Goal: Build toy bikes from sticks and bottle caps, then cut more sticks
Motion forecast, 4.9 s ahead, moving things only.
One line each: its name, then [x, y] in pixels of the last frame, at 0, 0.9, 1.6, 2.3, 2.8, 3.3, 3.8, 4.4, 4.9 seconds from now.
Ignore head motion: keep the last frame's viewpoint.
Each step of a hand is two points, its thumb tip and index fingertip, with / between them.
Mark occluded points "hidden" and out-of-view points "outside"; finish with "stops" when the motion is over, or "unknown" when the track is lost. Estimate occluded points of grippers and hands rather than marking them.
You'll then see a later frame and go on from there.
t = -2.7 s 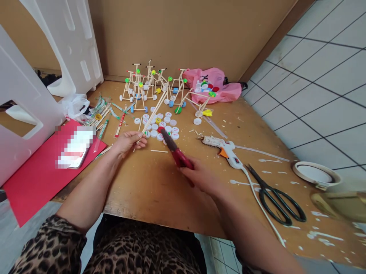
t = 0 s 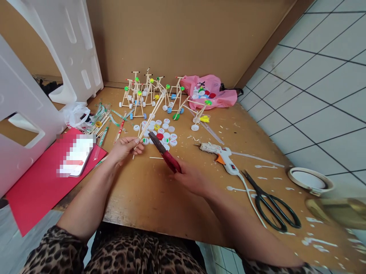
pair of long wooden sticks: [151, 118] [156, 123] [162, 131] [162, 135] stops
red-handled pliers: [165, 154] [159, 153] [160, 156] [159, 158] [158, 158] stops
left hand: [145, 138]/[143, 142] [148, 143]/[146, 146] [152, 148]/[147, 152] [152, 150]/[148, 155] [152, 151]/[148, 155] [150, 151]/[147, 155] stops
right hand: [173, 175]/[160, 160] [174, 174]/[155, 151] [175, 176]/[154, 150] [171, 177]/[154, 157] unknown

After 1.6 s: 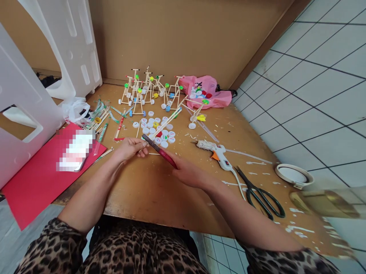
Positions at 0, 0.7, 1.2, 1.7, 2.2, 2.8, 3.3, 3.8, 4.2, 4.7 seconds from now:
red-handled pliers: [160, 151] [159, 153] [158, 153] [157, 153] [156, 154] [155, 154] [155, 155] [156, 153] [157, 153] [151, 147]
left hand: [152, 144]/[148, 148] [152, 146]/[149, 150] [153, 147]/[149, 151] [151, 147]/[148, 150] [149, 147]/[146, 151] [149, 147]/[146, 150] [149, 147]/[146, 150] [155, 144]/[148, 151] [155, 144]/[148, 149] [148, 135]/[143, 144]

